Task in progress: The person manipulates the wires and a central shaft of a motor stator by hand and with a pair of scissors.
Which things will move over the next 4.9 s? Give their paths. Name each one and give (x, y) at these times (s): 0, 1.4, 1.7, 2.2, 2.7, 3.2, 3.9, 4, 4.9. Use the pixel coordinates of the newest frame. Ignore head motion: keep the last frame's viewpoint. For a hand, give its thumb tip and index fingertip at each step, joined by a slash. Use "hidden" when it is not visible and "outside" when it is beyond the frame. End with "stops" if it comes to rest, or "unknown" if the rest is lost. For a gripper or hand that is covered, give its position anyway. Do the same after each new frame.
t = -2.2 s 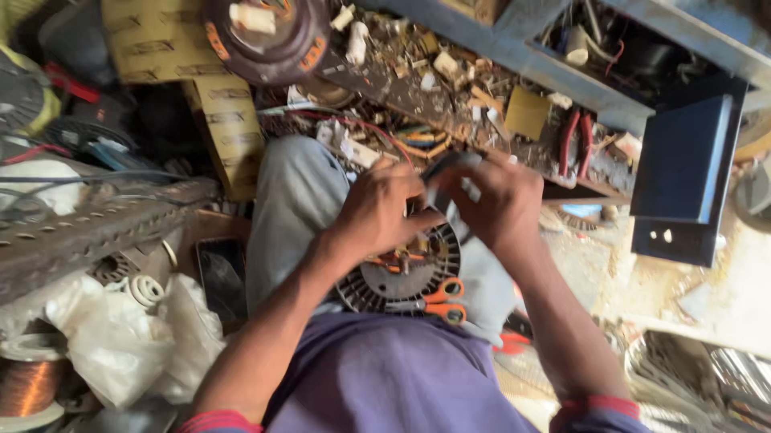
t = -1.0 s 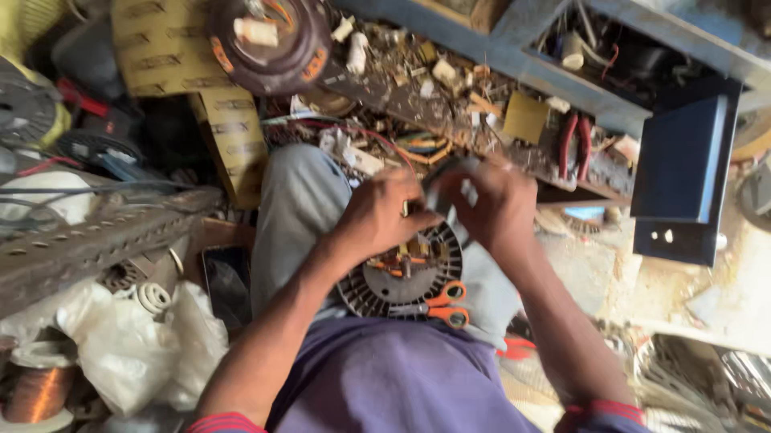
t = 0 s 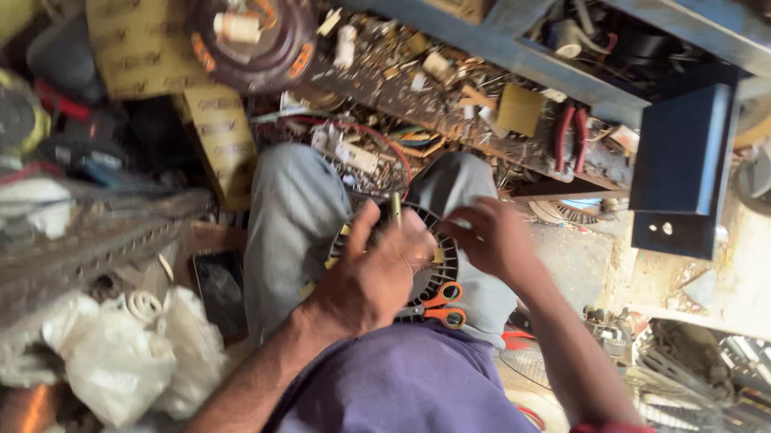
motor stator with central shaft: (400, 255) (397, 254) (400, 246) (397, 256) (397, 265) (406, 253) (406, 256) (406, 255) (415, 264)
thin copper wire: (441, 229) (426, 190) (422, 225) (415, 284) (443, 226) (435, 194) (426, 216) (428, 224) (422, 259)
left hand: (413, 279)/(411, 271) (431, 219)/(419, 203) (417, 258)/(417, 232) (398, 224)/(397, 219) (415, 221)/(412, 215) (427, 220)/(422, 217) (415, 276)/(401, 216) (410, 267)/(401, 215) (412, 273)/(403, 227)
right hand: (450, 229)/(449, 225) (437, 197)/(440, 193) (466, 289)/(451, 282) (426, 303)/(422, 302) (436, 214)/(437, 203) (430, 196)/(432, 190) (438, 195)/(446, 182) (450, 216)/(460, 183) (426, 281)/(426, 258)

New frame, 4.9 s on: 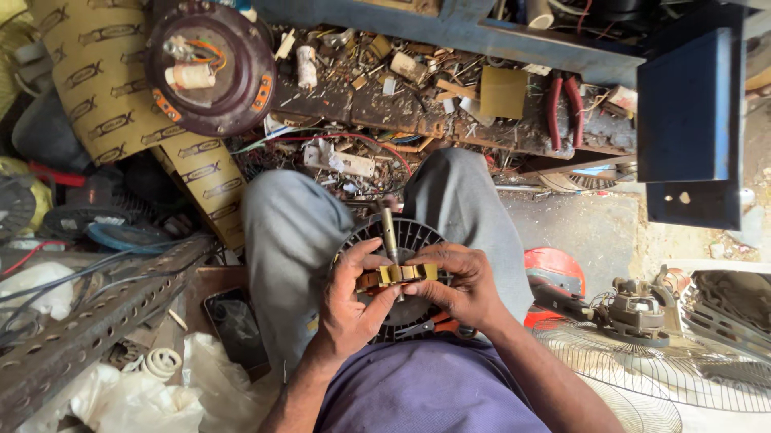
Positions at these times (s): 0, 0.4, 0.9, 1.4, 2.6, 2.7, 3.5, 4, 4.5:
motor stator with central shaft: (396, 275) (407, 271) (408, 266) (406, 260) (381, 275) (378, 269) (375, 269) (378, 274) (376, 266)
thin copper wire: (406, 267) hidden hidden hidden (413, 305) (444, 298) (420, 217) (448, 237) (436, 227)
left hand: (395, 285)/(376, 241) (403, 282)/(398, 273) (396, 269)/(396, 262) (396, 267)/(394, 259) (375, 252)/(380, 244) (403, 290)/(410, 283) (378, 289)/(382, 278) (400, 296)/(403, 277) (389, 265)/(393, 259)
right hand: (410, 291)/(409, 266) (422, 277)/(433, 266) (425, 271)/(425, 257) (428, 265)/(399, 250) (430, 332)/(426, 329) (450, 310)/(450, 305) (421, 228)/(414, 216) (454, 249)/(458, 245) (456, 301)/(446, 300)

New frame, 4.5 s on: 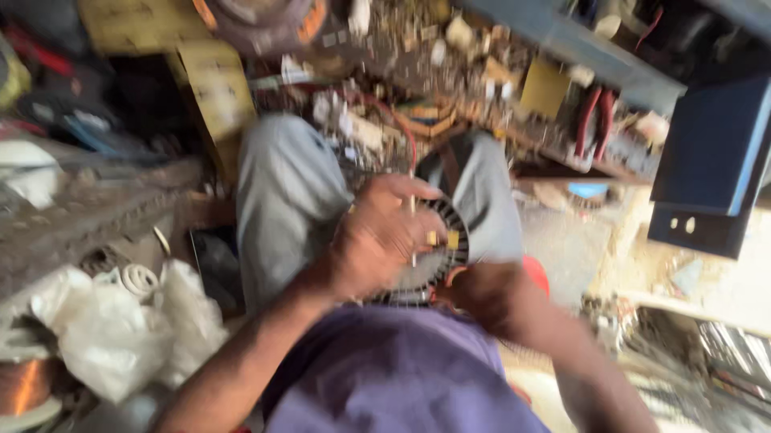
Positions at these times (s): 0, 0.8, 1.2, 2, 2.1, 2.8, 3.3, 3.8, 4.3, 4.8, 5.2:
thin copper wire: (458, 216) (444, 196) (467, 253) (464, 200) (454, 167) (473, 241) (444, 203) (439, 181) (527, 240) (439, 179) (430, 200)
left hand: (428, 241)/(432, 235) (423, 250)/(431, 249) (420, 242)/(420, 243) (434, 255)/(435, 251) (434, 196)/(431, 195) (413, 273)/(412, 270) (438, 210)/(418, 197) (416, 219)/(415, 211) (439, 255)/(438, 223) (417, 255)/(415, 249) (402, 205)/(411, 200)
right hand: (464, 290)/(455, 287) (441, 195)/(437, 186) (462, 259)/(466, 256) (460, 204)/(460, 194) (461, 174)/(458, 165) (479, 256)/(486, 251) (455, 184)/(455, 189) (442, 172)/(442, 166) (540, 225)/(551, 227) (443, 165)/(441, 165) (446, 312)/(438, 301)

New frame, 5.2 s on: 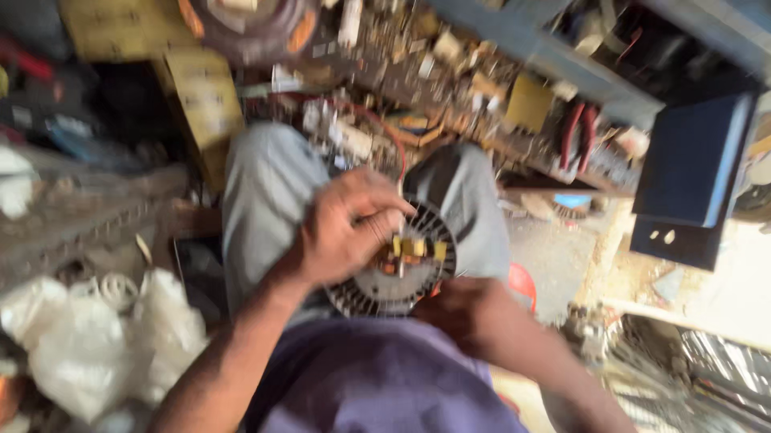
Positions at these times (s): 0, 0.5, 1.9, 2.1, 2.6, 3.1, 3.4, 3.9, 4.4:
thin copper wire: (422, 214) (411, 241) (419, 283) (447, 256) (440, 247) (418, 214) (416, 215) (433, 201) (452, 236)
left hand: (394, 220)/(403, 215) (402, 225)/(399, 219) (390, 223)/(395, 219) (411, 277)/(414, 265) (405, 282)/(403, 278) (416, 256)/(411, 247) (411, 262)/(413, 250) (437, 213)/(426, 203) (420, 280)/(414, 274)
right hand: (438, 326)/(430, 315) (419, 242)/(427, 238) (430, 299)/(418, 293) (464, 278)/(446, 274) (449, 249)/(447, 243) (418, 214)/(421, 211) (418, 213)/(421, 207) (442, 207)/(444, 199) (456, 237)/(462, 235)

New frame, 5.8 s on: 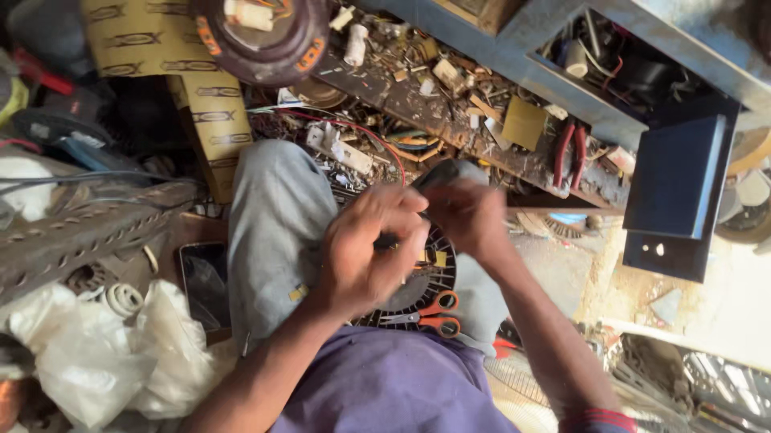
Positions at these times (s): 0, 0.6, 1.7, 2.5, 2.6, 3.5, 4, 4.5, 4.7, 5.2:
thin copper wire: (429, 210) (434, 214) (453, 236) (431, 189) (426, 241) (467, 275) (433, 191) (438, 212) (433, 231) (445, 199)
left hand: (421, 239)/(416, 238) (431, 241)/(424, 239) (419, 283)/(411, 278) (437, 216)/(426, 205) (419, 225)/(409, 214) (413, 289)/(421, 273) (437, 221)/(419, 210) (422, 260)/(427, 257) (424, 238)/(416, 226) (426, 221)/(431, 206)
right hand: (427, 204)/(426, 192) (436, 199)/(437, 193) (455, 234)/(457, 228) (440, 199)/(436, 197) (427, 242)/(431, 236) (473, 290)/(464, 281) (449, 202)/(445, 199) (431, 215)/(434, 206) (443, 231)/(440, 222) (441, 201)/(437, 194)

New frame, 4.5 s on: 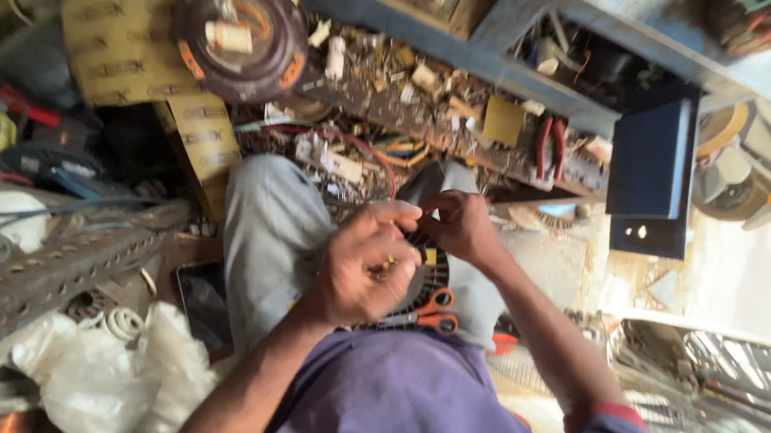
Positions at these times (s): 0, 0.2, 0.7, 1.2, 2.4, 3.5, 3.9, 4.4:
thin copper wire: (425, 216) (420, 235) (431, 204) (433, 229) (439, 245) (435, 289) (483, 244) (422, 197)
left hand: (407, 262)/(412, 259) (413, 243)/(404, 232) (409, 224)/(413, 210) (414, 274)/(412, 271) (404, 290)/(399, 288) (411, 268)/(419, 266) (418, 264)/(425, 250) (409, 261)/(405, 260)
right hand: (419, 220)/(421, 211) (430, 234)/(427, 226) (427, 206)/(423, 199) (437, 239)/(433, 226) (443, 252)/(439, 244) (443, 294)/(447, 297) (490, 243)/(490, 237) (424, 192)/(420, 188)

